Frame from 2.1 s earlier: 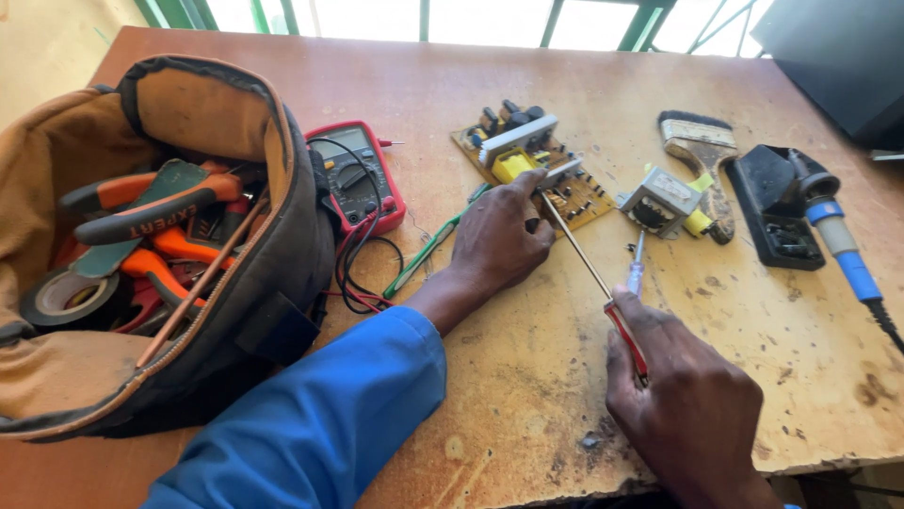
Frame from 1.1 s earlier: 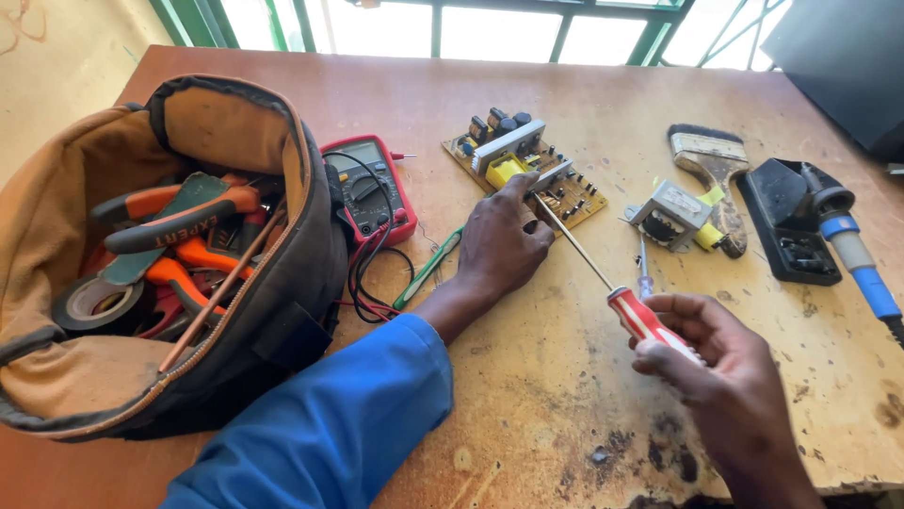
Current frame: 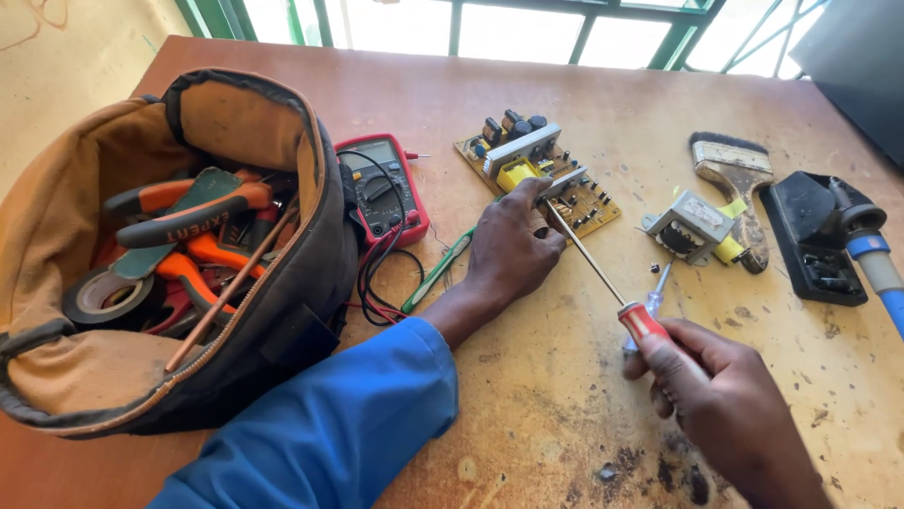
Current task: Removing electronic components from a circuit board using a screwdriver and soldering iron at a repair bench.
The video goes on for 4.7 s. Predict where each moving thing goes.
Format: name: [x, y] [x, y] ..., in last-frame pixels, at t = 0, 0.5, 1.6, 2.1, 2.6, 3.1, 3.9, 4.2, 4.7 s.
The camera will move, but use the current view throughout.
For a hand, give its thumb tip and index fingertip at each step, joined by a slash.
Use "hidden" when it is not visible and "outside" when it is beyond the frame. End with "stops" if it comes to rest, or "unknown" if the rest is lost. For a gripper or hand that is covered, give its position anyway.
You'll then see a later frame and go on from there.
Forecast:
red and white flag-pattern screwdriver: [631, 312] [641, 314] [620, 331] [608, 335] [636, 323] [644, 316] [639, 311] stops
left hand: [560, 228]/[552, 181] [556, 228]/[554, 185] [561, 230]/[561, 183] [557, 233]/[558, 182] [555, 234]/[562, 193] [554, 234]/[556, 195] [548, 227]/[550, 200] [549, 225]/[546, 198] [540, 225]/[543, 200]
right hand: [650, 339]/[634, 330] [675, 343]/[642, 324] [648, 358]/[628, 313] [632, 360]/[616, 316] [670, 340]/[622, 339] [646, 343]/[662, 298] [649, 339]/[640, 312] [645, 349]/[653, 298] [644, 334]/[636, 320]

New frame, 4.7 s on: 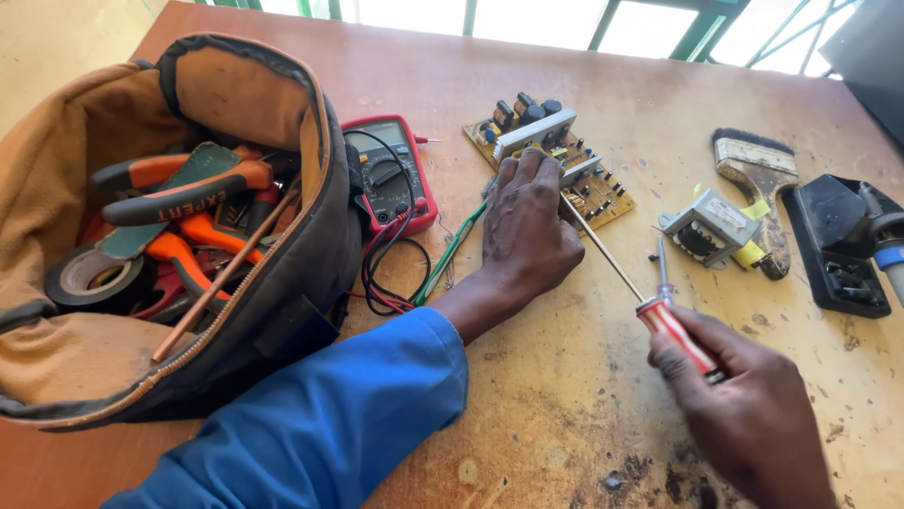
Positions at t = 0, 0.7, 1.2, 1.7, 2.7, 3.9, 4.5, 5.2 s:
red and white flag-pattern screwdriver: [651, 308] [639, 313] [644, 303] [654, 298] [653, 296] [654, 294] [666, 288] [701, 278]
right hand: [659, 339]/[650, 324] [650, 324]/[642, 350] [661, 359]/[661, 317] [663, 336]/[673, 308] [657, 330]/[677, 304] [665, 324]/[678, 318] [674, 320]/[698, 309] [694, 312]/[720, 299]

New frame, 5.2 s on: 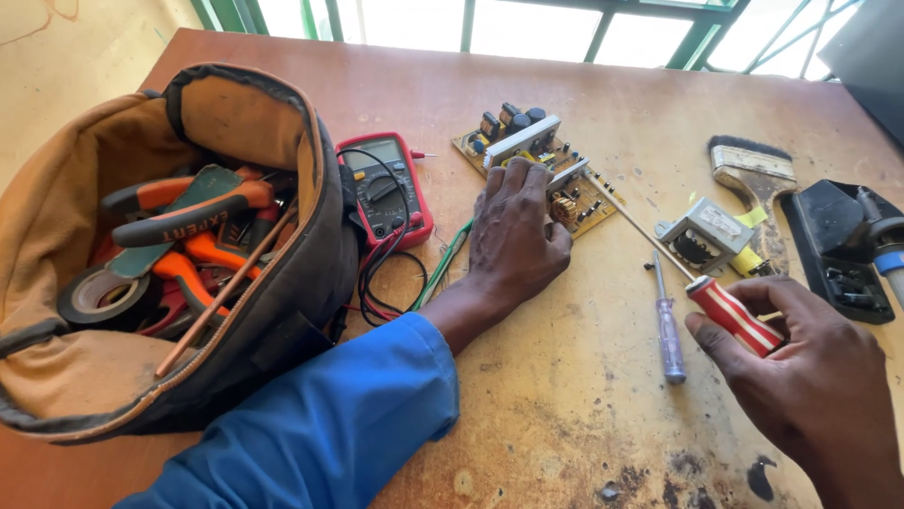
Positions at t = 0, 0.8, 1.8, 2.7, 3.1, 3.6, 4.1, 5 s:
red and white flag-pattern screwdriver: [699, 287] [695, 301] [681, 270] [648, 252] [654, 246] [648, 243] [609, 273] [609, 273]
circuit board with heat sinks: [538, 170] [543, 169] [570, 171] [570, 171] [570, 171] [570, 171] [545, 164] [546, 164]
left hand: [556, 226]/[551, 189] [569, 227]/[564, 189] [650, 227]/[603, 259] [690, 266]/[650, 314] [685, 269]/[640, 309] [674, 270]/[617, 293] [530, 191]/[540, 182] [532, 196]/[548, 191]
right hand: [692, 321]/[720, 308] [708, 337]/[723, 297] [662, 310]/[659, 283] [647, 299]/[655, 293] [733, 281]/[735, 279] [830, 281]/[854, 292] [555, 199]/[565, 191] [541, 202]/[551, 202]

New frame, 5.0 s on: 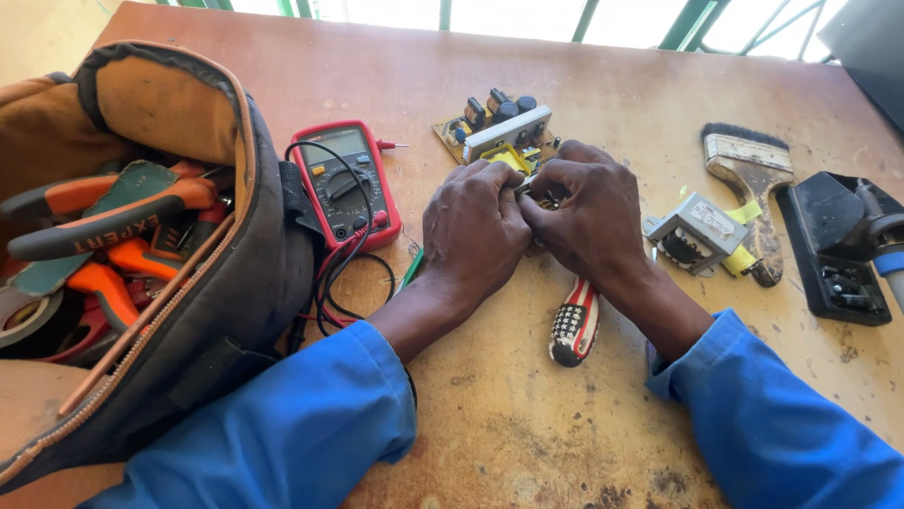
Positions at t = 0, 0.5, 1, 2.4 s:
circuit board with heat sinks: [516, 156] [514, 160] [517, 169] [530, 170]
right hand: [516, 196]/[527, 195] [522, 195]/[531, 197] [568, 163]/[569, 164] [576, 189]/[620, 177]

